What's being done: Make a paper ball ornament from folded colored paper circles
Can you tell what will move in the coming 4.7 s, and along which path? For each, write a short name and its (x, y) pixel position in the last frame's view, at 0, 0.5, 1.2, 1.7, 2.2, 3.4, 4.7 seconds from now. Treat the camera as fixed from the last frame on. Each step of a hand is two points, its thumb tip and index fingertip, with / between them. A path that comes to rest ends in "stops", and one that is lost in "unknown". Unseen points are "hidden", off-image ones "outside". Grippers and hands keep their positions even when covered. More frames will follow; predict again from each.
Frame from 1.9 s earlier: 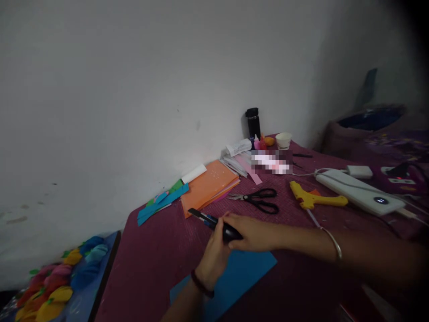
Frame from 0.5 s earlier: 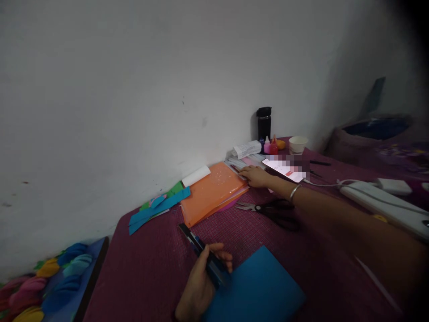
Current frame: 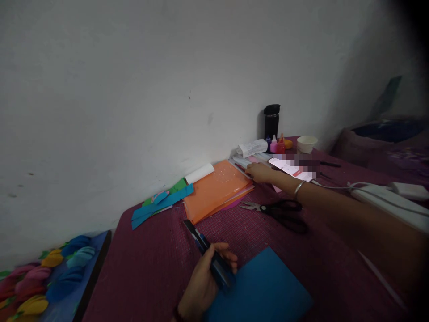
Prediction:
blue and black utility knife: (211, 257) (212, 257) (212, 253) (253, 252) (310, 249) (333, 274) (321, 288)
folded blue paper sheet: (263, 290) (263, 290) (263, 290) (263, 290) (244, 299) (246, 307) (245, 319)
red pencil: (241, 168) (241, 166) (216, 189) stops
left hand: (215, 243)/(228, 247) (215, 243)/(229, 249) (207, 235)/(228, 245) (247, 264)/(266, 313) (256, 297)/(243, 266) (245, 288)/(239, 270) (281, 306)/(268, 270)
right hand: (252, 177)/(247, 177) (253, 168)/(248, 168) (220, 235)/(212, 228) (254, 272)/(252, 259) (325, 275)/(308, 248) (353, 282)/(334, 268) (330, 299)/(305, 276)

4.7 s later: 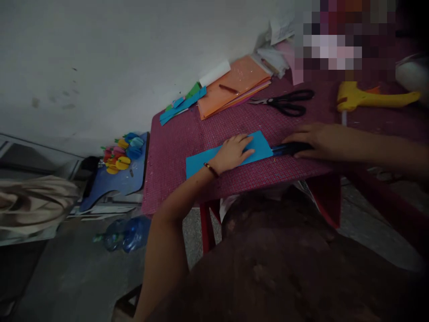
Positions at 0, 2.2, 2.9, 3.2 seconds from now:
blue and black utility knife: (290, 148) (281, 154) (278, 150) (267, 141)
folded blue paper sheet: (229, 155) (219, 152) (217, 154) (218, 160)
left hand: (254, 151)/(253, 138) (182, 141)/(186, 137) (217, 156)/(222, 146) (206, 153)/(203, 142)
right hand: (292, 153)/(281, 144) (283, 160)/(275, 147) (275, 154)/(272, 143) (262, 147)/(258, 138)

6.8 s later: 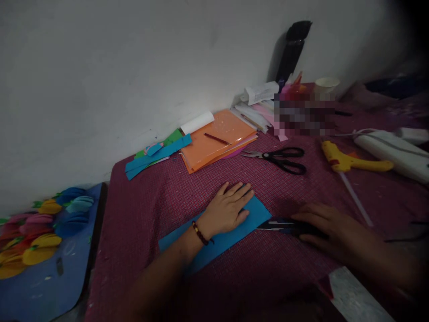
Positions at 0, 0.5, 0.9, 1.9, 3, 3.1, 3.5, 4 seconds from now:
blue and black utility knife: (295, 228) (293, 228) (287, 224) (270, 225) (265, 231) (262, 233) (262, 241) (254, 245)
left hand: (251, 215)/(255, 195) (247, 249)/(251, 218) (241, 262)/(241, 224) (240, 260)/(244, 227) (203, 236)/(200, 212) (202, 238)/(199, 213) unknown
right hand: (300, 233)/(289, 222) (300, 235)/(290, 223) (292, 230)/(284, 219) (277, 234)/(268, 222) (268, 240)/(259, 227) (265, 240)/(256, 227) (267, 246)/(258, 233) (257, 252)/(250, 238)

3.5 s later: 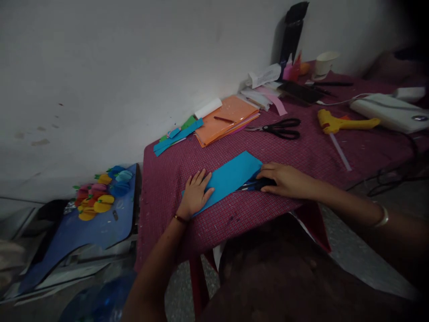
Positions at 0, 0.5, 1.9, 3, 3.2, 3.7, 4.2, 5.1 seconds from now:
blue and black utility knife: (257, 185) (251, 189) (229, 202) (265, 181) (263, 182) (257, 186) (253, 189) (248, 194)
folded blue paper sheet: (223, 181) (224, 181) (223, 182) (237, 169) (237, 169) (236, 173) stops
right hand: (260, 188)/(255, 181) (253, 192)/(248, 185) (234, 204)/(230, 197) (270, 187)/(263, 178) (269, 187)/(261, 180) (262, 189)/(254, 181) (260, 197)/(251, 187) (255, 202)/(248, 193)

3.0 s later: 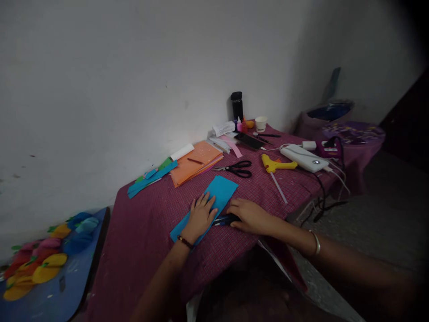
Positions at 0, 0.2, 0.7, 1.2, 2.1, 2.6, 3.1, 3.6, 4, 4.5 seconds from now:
blue and black utility knife: (226, 220) (225, 221) (221, 225) (217, 230) (212, 237) (210, 241) (213, 240) (212, 246) (212, 253) (255, 192)
left hand: (216, 210)/(215, 198) (210, 225)/(208, 210) (205, 250)/(204, 227) (188, 233)/(188, 219) (189, 233)/(187, 217) (193, 232)/(189, 217) (194, 231)/(188, 215) (194, 230)/(188, 215) (195, 231)/(188, 216) (209, 237)/(206, 219)
right hand: (232, 225)/(226, 217) (230, 226)/(225, 219) (226, 228)/(219, 220) (225, 237)/(217, 227) (220, 243)/(214, 233) (219, 246)/(211, 237) (220, 243)/(211, 239) (217, 248)/(208, 243) (216, 254)/(208, 249) (260, 200)/(256, 190)

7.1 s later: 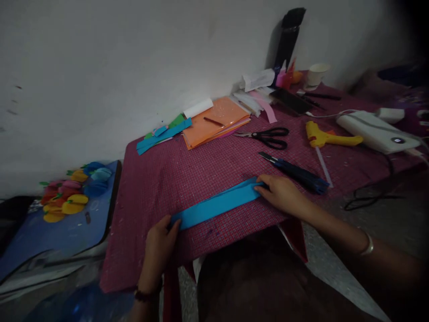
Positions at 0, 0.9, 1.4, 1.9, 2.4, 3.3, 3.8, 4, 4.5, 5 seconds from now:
left hand: (178, 220)/(174, 231) (175, 224)/(174, 236) (174, 230)/(172, 238) unknown

